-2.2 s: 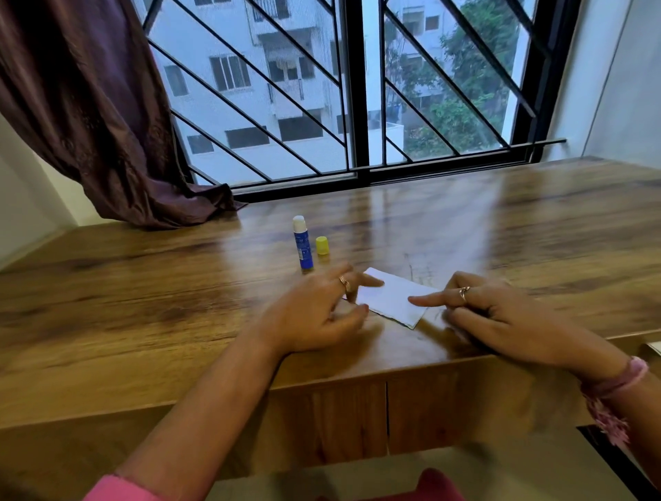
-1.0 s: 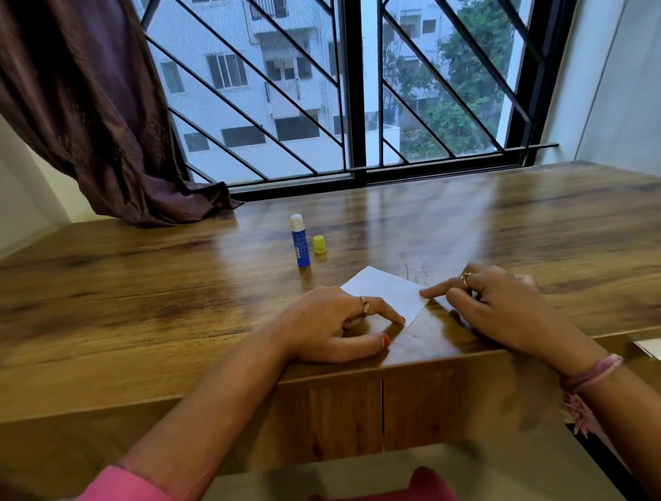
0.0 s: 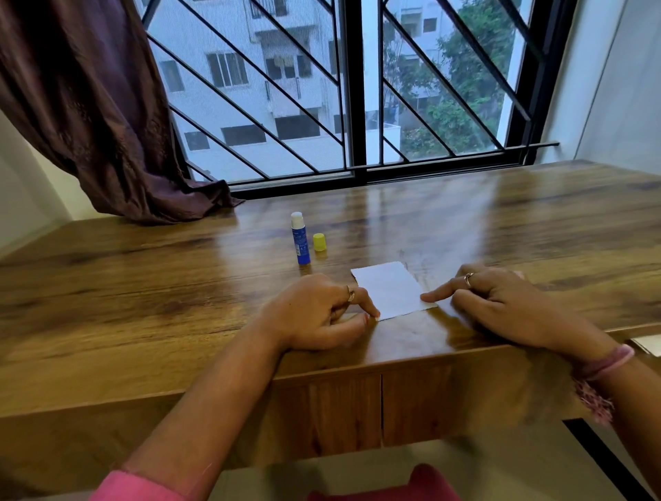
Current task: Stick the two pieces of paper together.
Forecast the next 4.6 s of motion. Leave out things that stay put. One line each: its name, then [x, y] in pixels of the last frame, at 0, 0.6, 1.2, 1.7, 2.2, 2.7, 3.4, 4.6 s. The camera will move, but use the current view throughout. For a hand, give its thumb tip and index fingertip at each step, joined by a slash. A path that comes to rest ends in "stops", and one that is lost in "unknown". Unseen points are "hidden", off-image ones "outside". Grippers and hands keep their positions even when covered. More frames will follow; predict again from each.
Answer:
white paper: [391, 289] [394, 289] [402, 294] [395, 295] [397, 295] [397, 295] [402, 294] [389, 272]
left hand: [367, 310]/[380, 310] [364, 302]/[372, 309] [357, 292]/[365, 290] [350, 290]/[364, 287] [355, 294]/[368, 290] [352, 295]/[363, 295] [352, 293]/[365, 292] [304, 258]/[296, 284]
right hand: [448, 289]/[421, 301] [444, 291]/[418, 302] [431, 301]/[397, 298] [399, 289]/[364, 277] [399, 290]/[365, 276] [410, 275]/[384, 264] [442, 264]/[410, 258] [385, 286]/[369, 266]

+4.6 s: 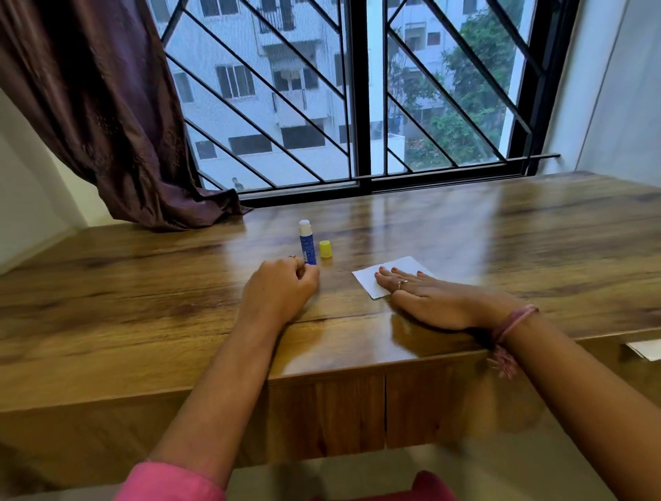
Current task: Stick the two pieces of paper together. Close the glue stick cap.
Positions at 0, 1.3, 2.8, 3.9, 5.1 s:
white paper: [393, 277] [398, 261] stops
blue glue stick: [308, 245] [308, 246] [370, 263] stops
left hand: [311, 263]/[303, 288] [322, 238]/[295, 239] [362, 258]/[377, 247] [366, 263]/[383, 254] [365, 258]/[383, 248]
right hand: [389, 291]/[373, 272] [377, 294]/[359, 275] [351, 295]/[371, 289] [351, 302]/[376, 295] [352, 295]/[373, 289]

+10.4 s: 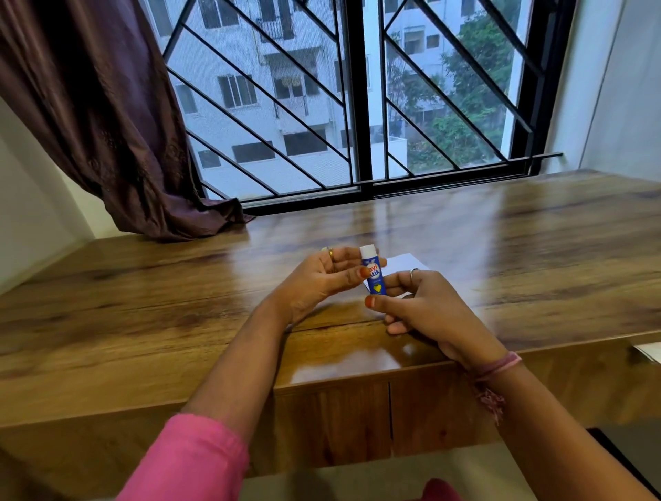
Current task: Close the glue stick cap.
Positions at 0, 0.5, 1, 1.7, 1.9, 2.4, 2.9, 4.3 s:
blue glue stick: [374, 274] [374, 276] [370, 278] [370, 279] [370, 273] [368, 279] [367, 280] [324, 249]
yellow glue stick cap: [331, 247] [335, 244] [338, 240] [361, 252] [364, 247] [362, 246] [363, 246] [321, 230]
left hand: [365, 269]/[377, 252] [333, 265]/[338, 244] [336, 242]/[329, 228] [358, 259]/[364, 243] [364, 263]/[368, 240] [363, 260]/[366, 236] [362, 261]/[364, 245] [329, 263]/[319, 248]
right hand: [362, 302]/[368, 290] [363, 302]/[368, 291] [362, 303]/[368, 291] [363, 302]/[367, 292] [363, 296]/[366, 287] [362, 322]/[369, 219] [363, 312]/[357, 233] [379, 285]/[376, 278]

